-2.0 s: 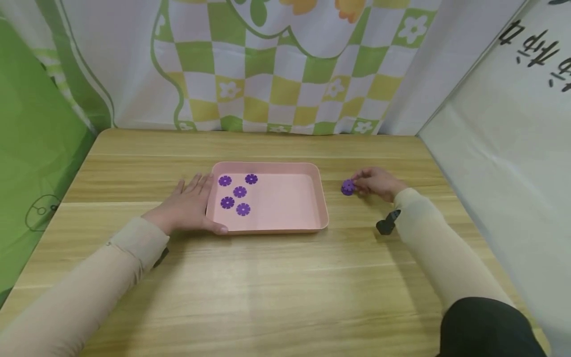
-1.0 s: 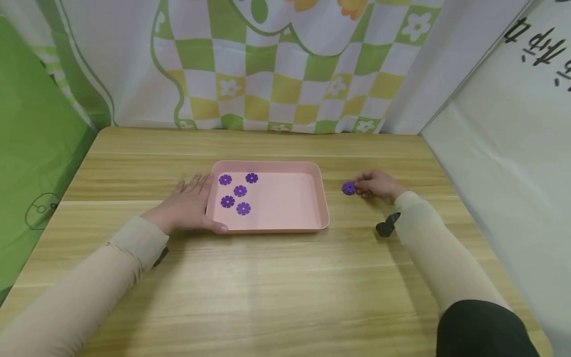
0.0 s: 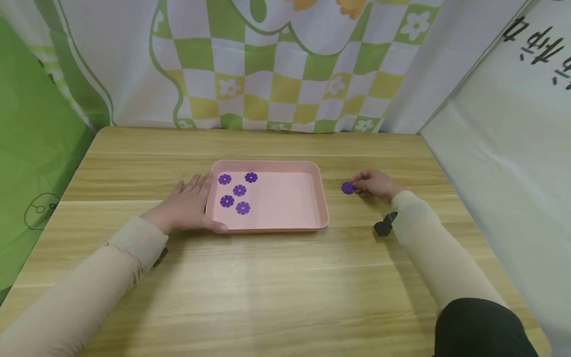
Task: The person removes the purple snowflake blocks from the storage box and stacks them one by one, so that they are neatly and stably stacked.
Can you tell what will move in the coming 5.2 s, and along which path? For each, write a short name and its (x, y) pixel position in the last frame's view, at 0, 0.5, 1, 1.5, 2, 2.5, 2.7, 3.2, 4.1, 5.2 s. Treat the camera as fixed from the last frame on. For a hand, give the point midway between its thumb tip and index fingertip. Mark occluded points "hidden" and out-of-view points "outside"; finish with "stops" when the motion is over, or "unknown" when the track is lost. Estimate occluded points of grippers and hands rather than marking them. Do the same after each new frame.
purple snowflake block: (243, 207) (243, 207) (243, 207) (243, 207) (243, 207) (243, 207) (243, 207) (242, 209) (255, 201) (293, 177)
right hand: (355, 184) (355, 181) (331, 164) (293, 167) (262, 185) (248, 200) (247, 205) (247, 210) (260, 197) (301, 175)

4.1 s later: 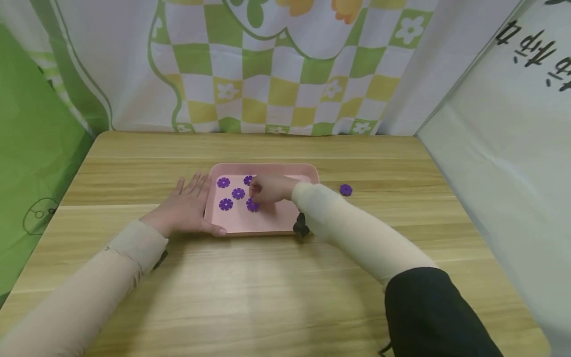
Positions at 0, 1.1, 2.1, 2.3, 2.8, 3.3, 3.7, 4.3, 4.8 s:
purple snowflake block: (253, 204) (291, 180) (341, 178) (345, 180) (347, 186) stops
right hand: (258, 200) (299, 177) (346, 176) (351, 179) stops

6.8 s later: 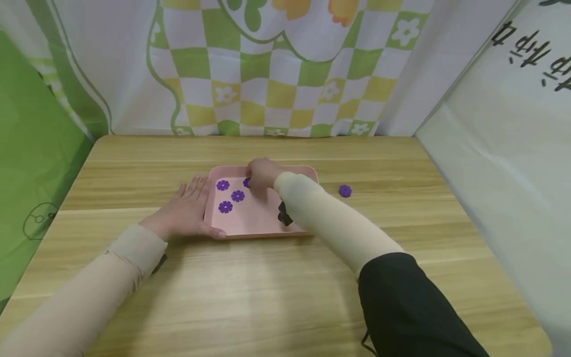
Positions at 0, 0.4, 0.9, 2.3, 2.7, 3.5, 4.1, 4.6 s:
purple snowflake block: (249, 182) (249, 185) (253, 188) (287, 170) (301, 168) (328, 170) (344, 179) (349, 185)
right hand: (254, 181) (259, 187) (260, 186) (296, 169) (309, 168) (336, 169) (351, 178) (356, 183)

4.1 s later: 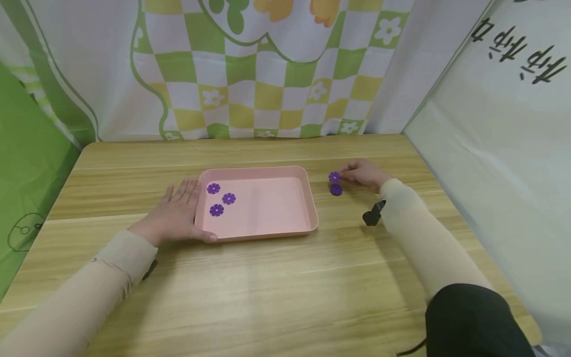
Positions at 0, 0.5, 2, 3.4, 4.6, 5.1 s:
right hand: (342, 176) (347, 181) (346, 184) (303, 163) (234, 195) (235, 200)

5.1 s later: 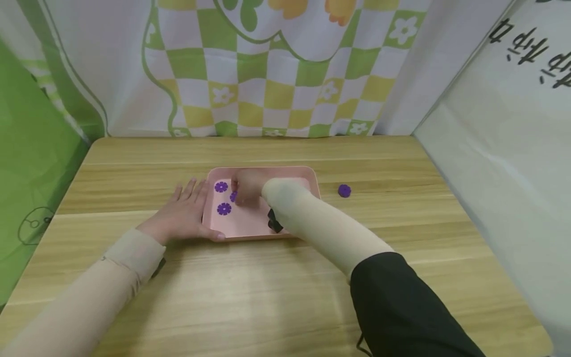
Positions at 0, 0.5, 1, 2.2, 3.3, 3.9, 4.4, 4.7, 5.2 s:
purple snowflake block: (236, 196) (241, 193) (256, 183) (317, 168) (347, 184) stops
right hand: (242, 199) (246, 192) (263, 180) (323, 165) (352, 180) stops

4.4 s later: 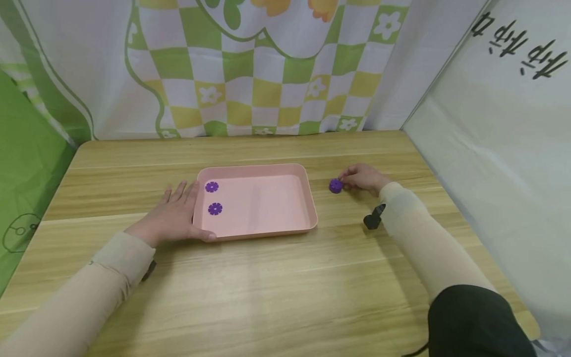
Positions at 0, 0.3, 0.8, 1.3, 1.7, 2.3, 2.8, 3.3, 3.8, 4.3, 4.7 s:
purple snowflake block: (215, 208) (215, 208) (215, 208) (215, 208) (215, 208) (215, 208) (215, 208) (214, 209) (216, 208) (235, 192) (258, 178)
right hand: (343, 181) (343, 181) (344, 180) (332, 159) (297, 157) (252, 172) (224, 199) (219, 207) (223, 206) (243, 188) (264, 176)

